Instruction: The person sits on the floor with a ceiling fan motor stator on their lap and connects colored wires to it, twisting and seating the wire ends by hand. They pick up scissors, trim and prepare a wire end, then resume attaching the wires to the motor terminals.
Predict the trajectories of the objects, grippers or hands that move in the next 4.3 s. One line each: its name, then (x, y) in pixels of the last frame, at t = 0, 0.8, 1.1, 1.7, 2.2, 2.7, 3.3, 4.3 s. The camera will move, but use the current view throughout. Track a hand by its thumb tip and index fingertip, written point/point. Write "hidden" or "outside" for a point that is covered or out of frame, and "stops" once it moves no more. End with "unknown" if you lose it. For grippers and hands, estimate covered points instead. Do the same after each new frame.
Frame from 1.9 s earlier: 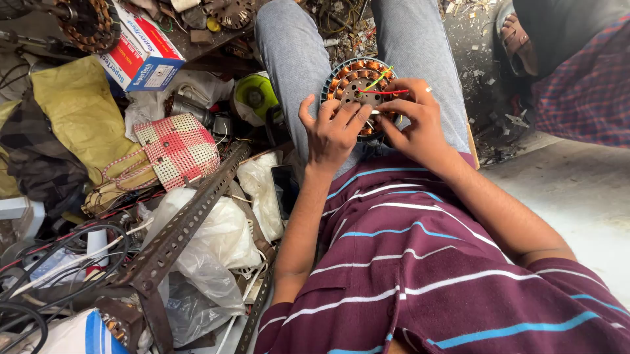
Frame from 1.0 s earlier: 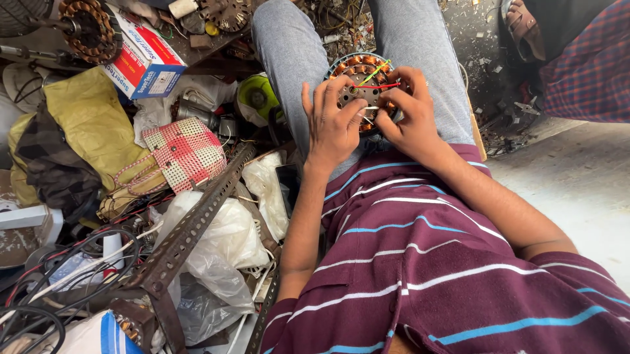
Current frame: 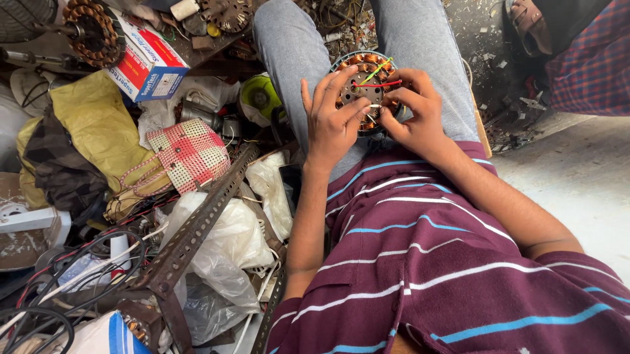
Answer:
ceiling fan stator with copper coils and colored wires: (364, 90) (362, 91) (364, 92) (363, 90) (365, 88) (358, 89) (350, 93) (343, 99)
left hand: (370, 110)/(369, 105) (368, 112)/(370, 106) (370, 113)/(372, 110) (359, 111)/(360, 102) (354, 104)/(356, 100) (354, 103)/(356, 102) (342, 134)/(337, 103) (350, 130)/(340, 123)
right hand: (384, 108)/(388, 99) (386, 110)/(386, 102) (386, 111)/(387, 104) (377, 116)/(381, 98) (379, 113)/(384, 101) (375, 109)/(380, 99) (373, 120)/(362, 104) (372, 123)/(363, 115)

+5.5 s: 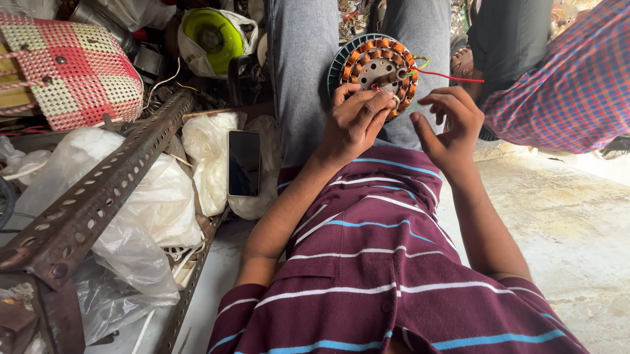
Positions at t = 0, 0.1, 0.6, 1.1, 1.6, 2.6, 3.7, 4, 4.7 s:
ceiling fan stator with copper coils and colored wires: (377, 76) (377, 77) (374, 77) (370, 74) (365, 72) (356, 69) stops
left hand: (388, 111)/(390, 93) (387, 109)/(389, 92) (382, 106)/(384, 96) (376, 106)/(384, 96) (374, 106)/(384, 96) (372, 107)/(373, 94) stops
right hand: (413, 113)/(421, 102) (398, 119)/(414, 96) (405, 103)/(411, 98) (397, 111)/(398, 104) (392, 110)/(389, 106) (388, 101)/(391, 100) (382, 101)/(379, 94) (382, 104)/(382, 100) (394, 103)/(397, 91)

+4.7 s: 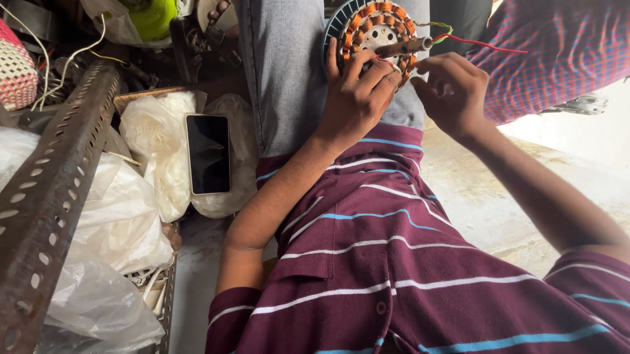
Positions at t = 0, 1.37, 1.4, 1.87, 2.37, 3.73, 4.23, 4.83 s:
ceiling fan stator with copper coils and colored wires: (375, 41) (378, 43) (379, 43) (379, 42) (384, 46) stops
left hand: (395, 85)/(397, 75) (400, 85)/(401, 78) (400, 85)/(402, 78) (398, 86)/(403, 78) (402, 89)/(404, 81) (403, 95)/(407, 86) stops
right hand: (413, 80)/(419, 67) (411, 95)/(417, 82) (409, 95)/(415, 84) (409, 92)/(414, 85) (409, 95)/(410, 94) (411, 99)/(414, 92) (410, 101)/(414, 102) (415, 98)/(411, 95)

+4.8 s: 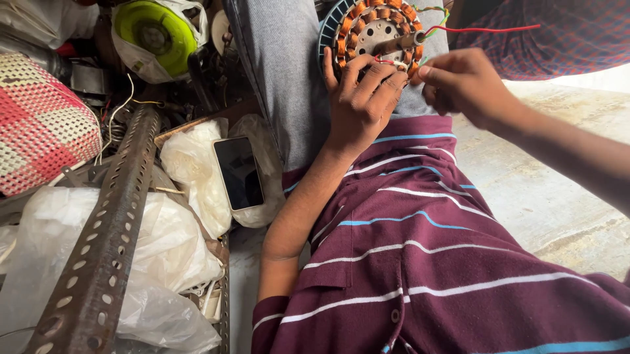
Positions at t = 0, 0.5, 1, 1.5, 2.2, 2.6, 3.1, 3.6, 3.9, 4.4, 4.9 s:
ceiling fan stator with copper coils and colored wires: (375, 40) (375, 40) (373, 39) (373, 41) (374, 41) (372, 43) (373, 42) (375, 43) (379, 45) (393, 48) (399, 49)
left hand: (402, 84)/(404, 74) (401, 84)/(402, 75) (400, 82)/(402, 72) (400, 84)/(402, 74) (400, 85)/(401, 74) (399, 86)/(399, 76) (398, 86)/(400, 77) (399, 86)/(400, 77) (400, 86)/(404, 73) (403, 85)/(406, 76) (411, 84)/(416, 68)
right hand: (420, 83)/(416, 79) (417, 83)/(421, 80) (417, 84)/(415, 85) (414, 89)/(417, 75) (414, 82)/(413, 91) (411, 87)/(411, 83) (410, 86)/(413, 83) (410, 86)/(411, 81) (407, 91)/(407, 85) (412, 86)/(414, 78) (413, 85)/(408, 80)

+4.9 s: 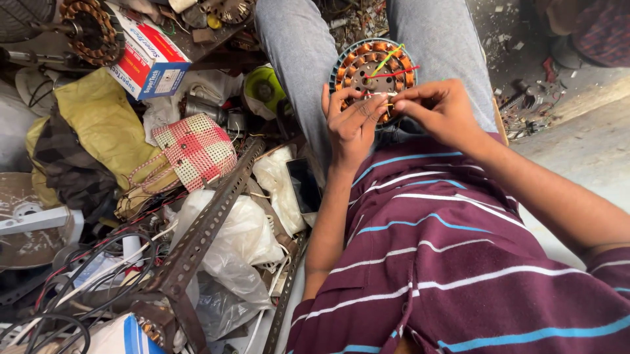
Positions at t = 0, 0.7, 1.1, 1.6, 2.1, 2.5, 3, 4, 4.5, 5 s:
left hand: (386, 107)/(386, 93) (373, 106)/(382, 97) (375, 106)/(385, 96) (379, 109)/(387, 94) (375, 106)/(385, 88) (371, 102)/(380, 92) (371, 101)/(382, 93) (373, 102)/(379, 98) (371, 111)/(370, 100) (362, 120)/(358, 111)
right hand: (400, 105)/(398, 101) (397, 102)/(401, 102) (397, 105)/(399, 101) (390, 115)/(396, 105) (383, 111)/(391, 99) (388, 113)/(397, 98) (392, 116)/(397, 107) (383, 109)/(389, 96) (400, 118)/(405, 104) (396, 109)/(402, 102)

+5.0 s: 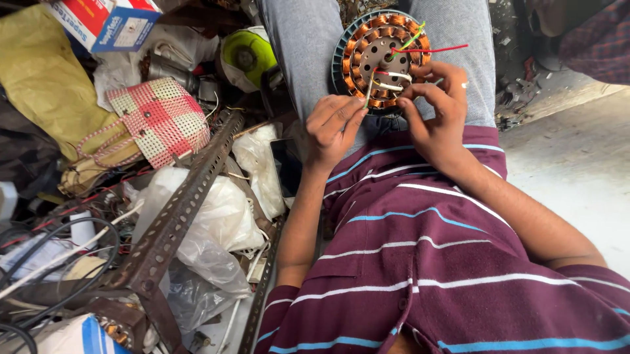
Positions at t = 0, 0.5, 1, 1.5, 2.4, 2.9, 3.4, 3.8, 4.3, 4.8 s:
ceiling fan stator with copper coils and colored wires: (382, 59) (357, 66) (349, 68) (348, 66) (350, 74) (348, 71) (352, 79) (344, 77) (346, 74) (351, 73)
left hand: (365, 107)/(363, 97) (373, 108)/(369, 89) (369, 107)/(366, 90) (364, 104)/(366, 97) (367, 108)/(374, 99) (366, 110)/(366, 100) (375, 113)/(370, 106) (366, 111)/(368, 101) (372, 109)/(369, 98) (377, 113)/(373, 97)
right hand: (401, 99)/(410, 92) (402, 117)/(405, 107) (373, 107)/(379, 100) (391, 116)/(395, 91) (386, 110)/(382, 102) (379, 108)/(382, 101) (379, 105)/(385, 104) (396, 112)/(398, 97) (383, 115)/(377, 101) (386, 114)/(382, 107)

